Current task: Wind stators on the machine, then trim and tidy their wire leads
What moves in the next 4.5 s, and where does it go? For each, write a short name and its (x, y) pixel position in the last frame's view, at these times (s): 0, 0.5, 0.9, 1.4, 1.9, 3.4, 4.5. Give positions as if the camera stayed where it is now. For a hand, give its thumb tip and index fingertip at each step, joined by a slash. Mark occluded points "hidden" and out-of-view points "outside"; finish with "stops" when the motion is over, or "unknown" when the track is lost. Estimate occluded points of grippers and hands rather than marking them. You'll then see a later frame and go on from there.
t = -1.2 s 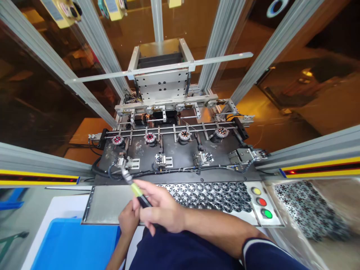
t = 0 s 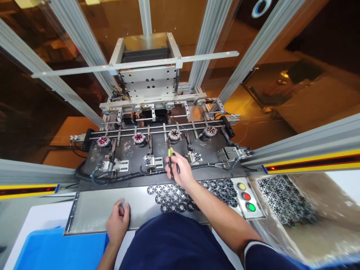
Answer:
green-handled wire cutters: (172, 157) (216, 156) (216, 151) (218, 152) (135, 203) (133, 208) (133, 208)
red-wire wound stator: (103, 141) (103, 141) (103, 141) (103, 141) (103, 141) (107, 143) (88, 177)
red-wire wound stator: (139, 138) (139, 138) (139, 138) (139, 138) (139, 138) (139, 139) (129, 160)
left hand: (126, 203)/(122, 200) (127, 204)/(123, 201) (127, 204)/(124, 201) (127, 204)/(123, 202) (125, 209)/(138, 219) (108, 144)/(107, 141) (92, 180)/(96, 179)
right hand: (170, 157)/(170, 155) (220, 153)/(213, 150) (219, 147)/(214, 145) (222, 152)/(215, 150) (130, 213)/(129, 210) (141, 143)/(138, 140) (129, 169)/(127, 169)

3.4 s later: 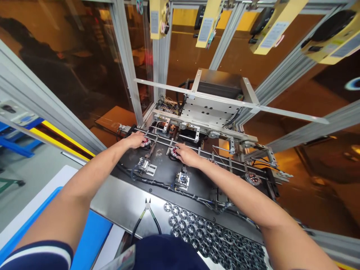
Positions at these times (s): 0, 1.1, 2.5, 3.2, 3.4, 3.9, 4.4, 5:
red-wire wound stator: (145, 142) (127, 167) hidden (121, 203) stops
red-wire wound stator: (175, 151) (169, 170) (132, 205) stops
copper-wire wound stator: (212, 164) (212, 164) (210, 163) (217, 165) (232, 178) (226, 206) (213, 206) (194, 206)
copper-wire wound stator: (253, 178) hidden (255, 179) (250, 177) (250, 178) (253, 179) (254, 179) (251, 201)
left hand: (146, 143)/(146, 140) (130, 171)/(132, 171) (210, 166)/(213, 161) (217, 166)/(218, 166) (230, 182)/(232, 180) (216, 208)/(229, 199) (203, 208)/(213, 195) (190, 210)/(188, 194)
right hand: (175, 156)/(173, 152) (166, 179)/(162, 177) (257, 180)/(257, 177) (246, 179)/(246, 176) (247, 178)/(247, 175) (247, 179)/(250, 178) (247, 178)/(249, 177) (247, 203)/(246, 202)

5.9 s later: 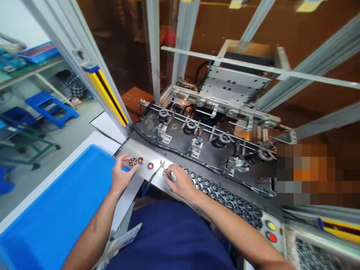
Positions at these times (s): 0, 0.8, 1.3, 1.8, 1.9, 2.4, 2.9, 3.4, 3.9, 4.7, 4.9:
copper-wire wound stator: (167, 174) (146, 167) stops
unwound black stator core: (184, 188) (184, 188) (182, 192) (171, 184) (169, 181) (171, 177) (169, 184) (165, 112) stops
left hand: (139, 162)/(130, 153) (136, 173)/(130, 164) (155, 176)/(153, 167) (168, 178)/(172, 172) (164, 174)/(170, 168) (169, 180)/(169, 170) (165, 185)/(167, 170) (140, 158)/(136, 152) (142, 160)/(137, 154) (150, 167)/(149, 158) (172, 178)/(176, 175)
right hand: (168, 176)/(167, 175) (181, 183)/(179, 178) (181, 193)/(181, 190) (170, 187)/(169, 181) (169, 186)/(168, 177) (177, 182)/(173, 174) (176, 179)/(176, 188) (164, 111)/(164, 112) (160, 113)/(162, 112) (168, 114)/(162, 111) (179, 121)/(169, 109)

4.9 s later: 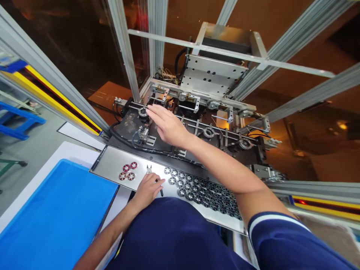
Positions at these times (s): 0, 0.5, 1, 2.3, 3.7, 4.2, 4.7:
unwound black stator core: (172, 181) (168, 184) (178, 199) (176, 120) stops
unwound black stator core: (181, 192) (181, 192) (181, 192) (181, 192) (182, 193) (168, 189) (186, 207)
left hand: (160, 184)/(165, 180) (170, 186)/(170, 184) (177, 203)/(173, 190) (156, 179)/(154, 172) (177, 198)/(183, 195) (168, 192)/(168, 187) (182, 214)/(177, 195)
right hand: (159, 123)/(146, 111) (192, 189)/(186, 180) (181, 202)/(177, 196) (176, 120)/(175, 123) (183, 123)/(175, 122) (183, 150)/(177, 138) (188, 208)/(183, 200)

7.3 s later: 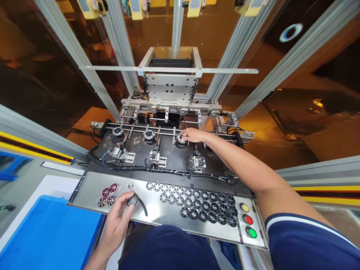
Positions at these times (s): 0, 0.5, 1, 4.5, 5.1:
unwound black stator core: (132, 200) (136, 217) (146, 229) (223, 140) hidden
left hand: (132, 203)/(132, 192) (138, 221)/(137, 204) (143, 222)/(145, 210) (98, 187)/(96, 184) (97, 188)/(97, 184)

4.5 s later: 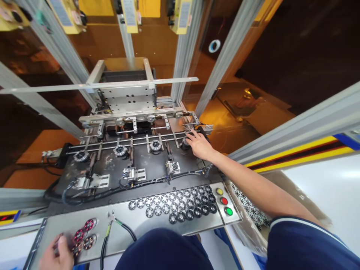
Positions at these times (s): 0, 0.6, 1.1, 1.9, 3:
left hand: (65, 236)/(61, 232) (63, 239)/(62, 233) (64, 239)/(63, 232) (66, 237)/(65, 232) (75, 233)/(75, 226)
right hand: (192, 147)/(182, 140) (166, 147)/(154, 148) (132, 152)/(119, 153) (96, 159)/(80, 160) (221, 221)/(221, 206)

